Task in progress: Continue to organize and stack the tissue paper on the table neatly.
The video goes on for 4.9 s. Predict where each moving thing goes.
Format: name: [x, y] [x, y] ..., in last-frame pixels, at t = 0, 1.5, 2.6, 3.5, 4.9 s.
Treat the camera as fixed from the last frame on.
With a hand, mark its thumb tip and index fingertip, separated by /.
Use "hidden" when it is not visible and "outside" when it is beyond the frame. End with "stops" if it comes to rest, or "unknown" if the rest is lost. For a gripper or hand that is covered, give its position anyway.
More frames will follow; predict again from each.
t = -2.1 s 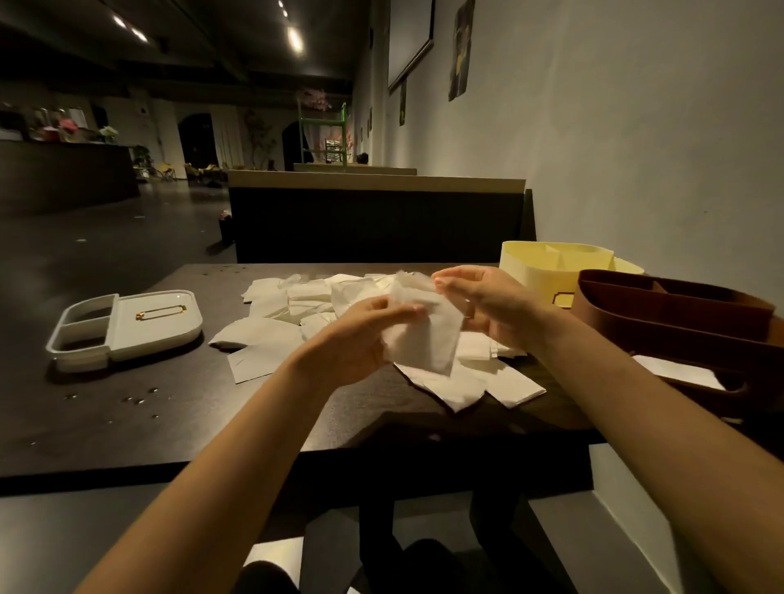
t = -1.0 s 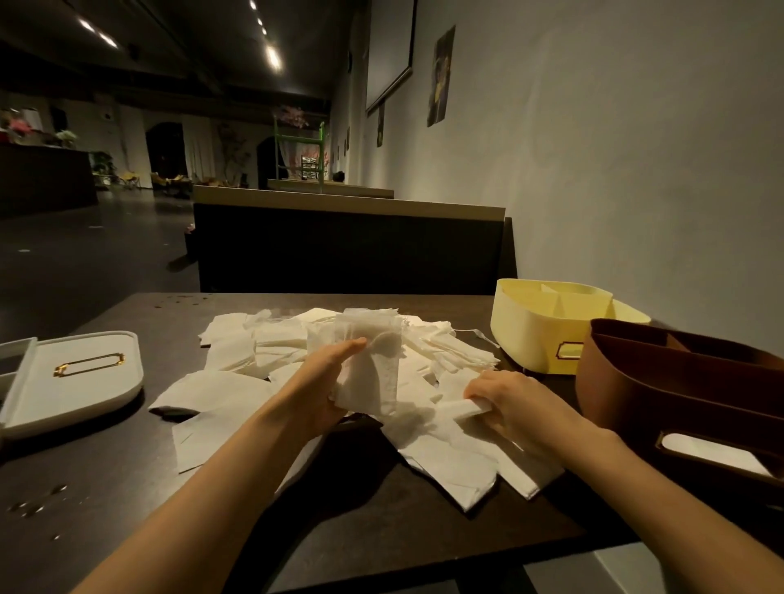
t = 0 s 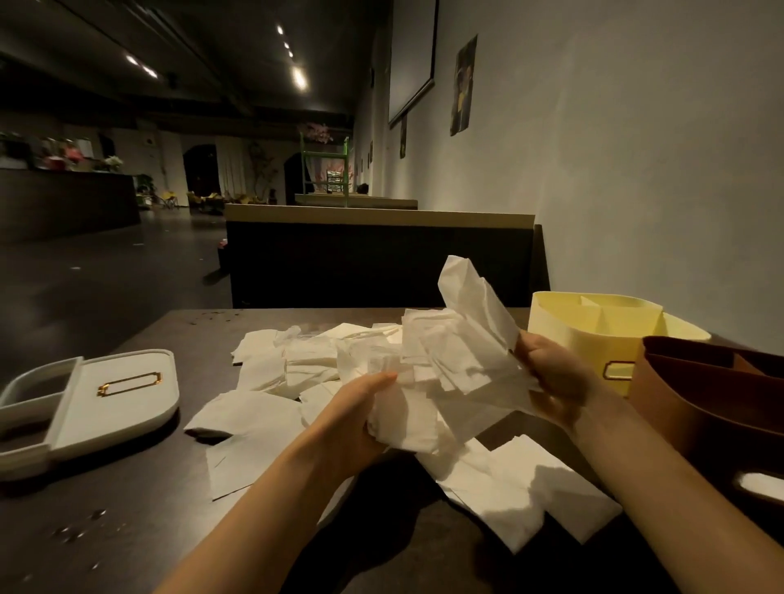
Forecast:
stack of white tissues: [404, 414] [412, 415] [427, 406] [422, 408] [412, 378]
loose bunch of white tissues: [466, 337] [436, 351] [455, 373] hidden hidden
left hand: [407, 376]/[417, 379] [445, 395]/[441, 376] [400, 353]/[445, 373] [421, 385]/[428, 370] [406, 359]/[417, 356]
right hand: [488, 338]/[470, 332] [455, 300]/[450, 292] [444, 320]/[433, 324] [446, 318]/[432, 334] [452, 302]/[435, 306]

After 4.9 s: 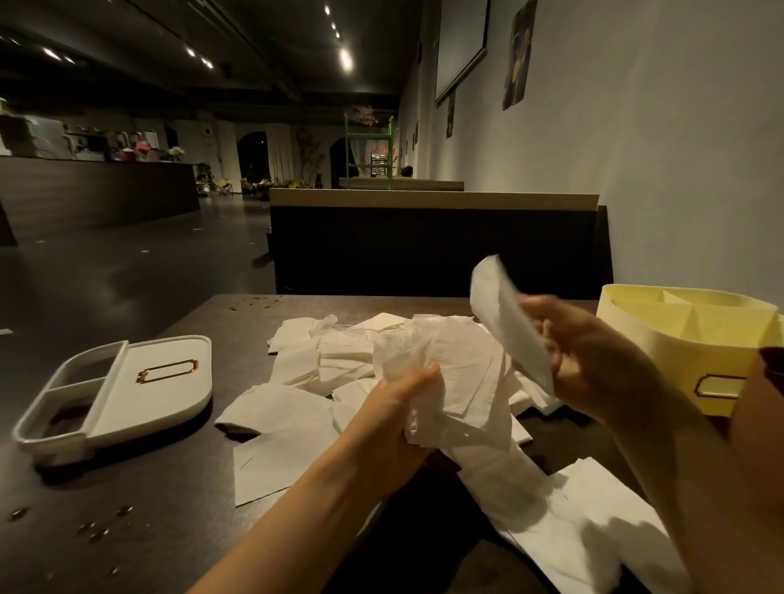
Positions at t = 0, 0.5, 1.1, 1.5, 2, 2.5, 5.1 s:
stack of white tissues: [459, 386] [463, 392] [453, 378] [450, 385] [451, 377] [446, 379] [432, 365]
left hand: [453, 364]/[466, 361] [462, 364]/[482, 359] [445, 357]/[458, 349] [441, 351]/[465, 364] [438, 362]/[455, 360] [448, 378]/[457, 354] [440, 362]/[445, 342]
right hand: [511, 298]/[490, 303] [489, 320]/[495, 321] [467, 330]/[466, 341] [490, 313]/[483, 308] [545, 288]/[519, 294] [484, 335]/[481, 325] [526, 301]/[505, 298]

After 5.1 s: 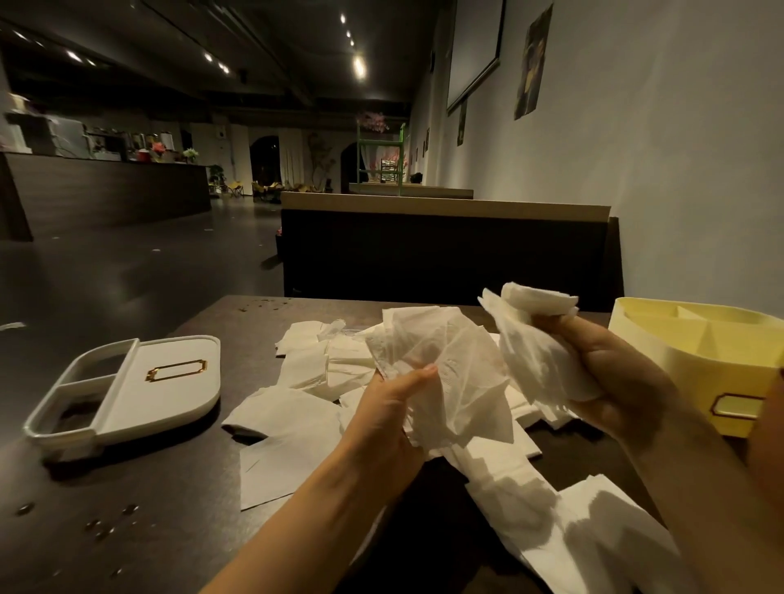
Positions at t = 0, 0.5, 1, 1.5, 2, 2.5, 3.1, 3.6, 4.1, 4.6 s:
stack of white tissues: [443, 374] [443, 374] [455, 399] [466, 403] [464, 405] [466, 406] [452, 414] [442, 379] [413, 448] [396, 489]
left hand: [452, 370]/[457, 351] [428, 345]/[441, 339] [450, 372]/[458, 363] [447, 378]/[470, 373] [458, 372]/[465, 366] [445, 378]/[461, 379] [470, 372]/[464, 367] [446, 350]/[440, 331] [387, 440]/[387, 386] [357, 520]/[355, 452]
right hand: [540, 312]/[519, 308] [505, 341]/[494, 328] [534, 306]/[510, 296] [502, 340]/[502, 329] [545, 307]/[546, 312] [481, 347]/[474, 335] [447, 372]/[458, 313] [452, 391]/[444, 357] [415, 490]/[426, 410] [417, 510]/[426, 422]

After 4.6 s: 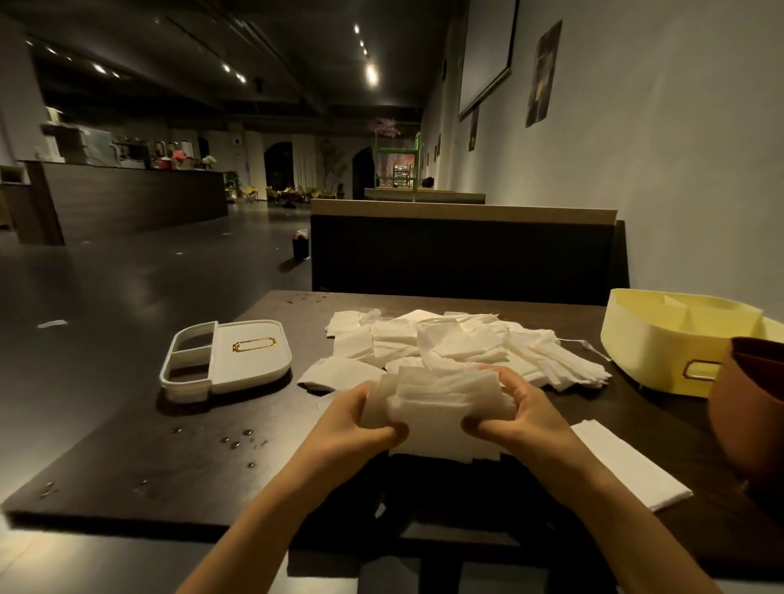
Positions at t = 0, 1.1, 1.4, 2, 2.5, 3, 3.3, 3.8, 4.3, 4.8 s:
stack of white tissues: [441, 410] [438, 427] [436, 427] [432, 424] [430, 424] [424, 424] [434, 418] [435, 411] [436, 416] [433, 418]
left hand: [417, 427]/[411, 387] [409, 365]/[420, 375] [418, 365]/[424, 375] [401, 390]/[419, 374] [418, 424]/[420, 378] [458, 448]/[430, 371] [471, 477]/[421, 347] [420, 409]/[415, 374] [419, 435]/[420, 383] [407, 361]/[417, 369]
right hand: [456, 424]/[461, 367] [450, 346]/[466, 369] [455, 347]/[470, 361] [475, 358]/[474, 359] [477, 357]/[471, 359] [474, 353]/[465, 363] [479, 353]/[470, 363] [463, 418]/[465, 358] [462, 421]/[460, 374] [463, 360]/[473, 370]

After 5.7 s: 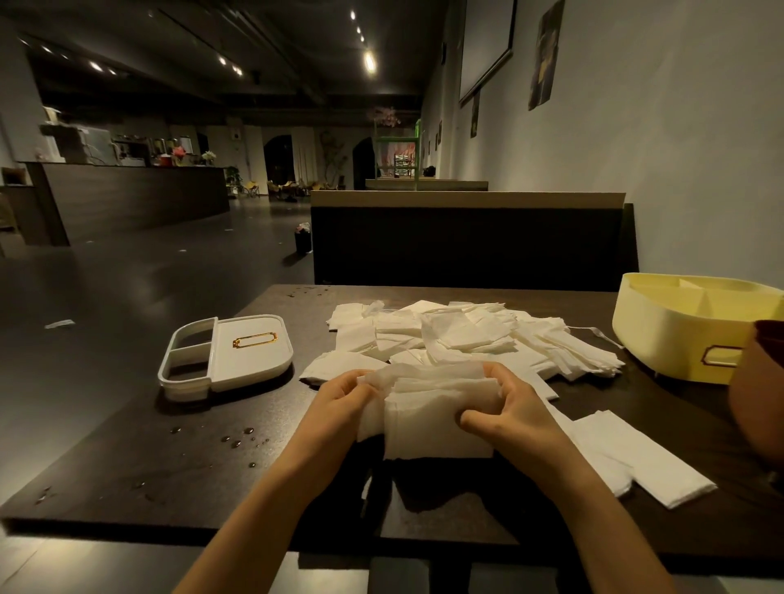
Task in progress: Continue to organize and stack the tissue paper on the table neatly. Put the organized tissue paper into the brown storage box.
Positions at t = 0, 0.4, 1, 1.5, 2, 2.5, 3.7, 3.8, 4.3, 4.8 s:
stack of white tissues: [439, 414] [437, 414] [438, 415] [448, 420] [431, 423] [435, 415] [427, 421] [425, 413] [437, 412] [544, 337]
left hand: [379, 388]/[396, 382] [368, 383]/[382, 379] [357, 381]/[367, 377] [307, 345]/[310, 342] [414, 394]/[424, 389] [431, 438]/[416, 372] [417, 362]/[423, 370] [458, 416]/[427, 381] [431, 423]/[421, 392] [522, 335]/[529, 323]
right hand: [457, 415]/[453, 367] [451, 416]/[456, 375] [448, 410]/[452, 379] [460, 408]/[455, 378] [445, 418]/[448, 379] [444, 417]/[455, 360] [467, 336]/[459, 375] [466, 333]/[458, 373] [456, 421]/[457, 376] [566, 332]/[550, 319]

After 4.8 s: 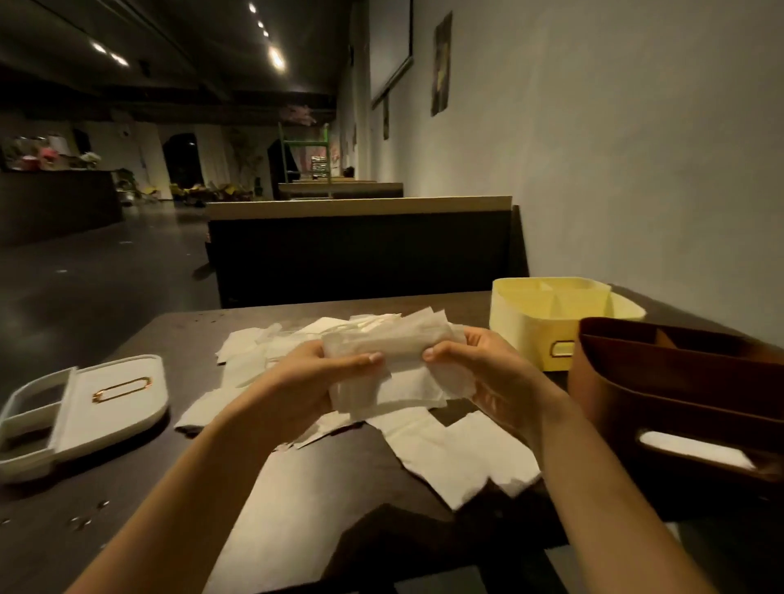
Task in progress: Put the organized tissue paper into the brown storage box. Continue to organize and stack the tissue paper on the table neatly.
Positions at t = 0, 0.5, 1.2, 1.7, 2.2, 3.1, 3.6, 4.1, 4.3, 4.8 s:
stack of white tissues: [398, 365] [681, 347] [691, 398] [680, 393] [668, 388] [668, 388] [668, 388] [668, 388] hidden hidden
bunch of folded white tissues: [463, 453] [463, 453] [463, 453] [463, 453] [463, 453] [460, 453] [438, 447] [397, 368] [379, 362] [350, 361]
left hand: [379, 365]/[386, 352] [662, 347]/[622, 335] [657, 395]/[626, 379] [660, 387]/[658, 385] [631, 322]/[635, 327] [337, 395]/[349, 386] [345, 395]/[356, 386] [345, 337]/[378, 352] [347, 330]/[349, 317] [321, 333]/[331, 332]
right hand: [420, 356]/[412, 342] [698, 345]/[705, 349] [713, 406]/[709, 394] [710, 405]/[689, 395] [678, 334]/[669, 335] [433, 461]/[474, 443] [429, 455]/[445, 443] [385, 368]/[385, 353] [374, 358]/[373, 339] [360, 356]/[359, 356]

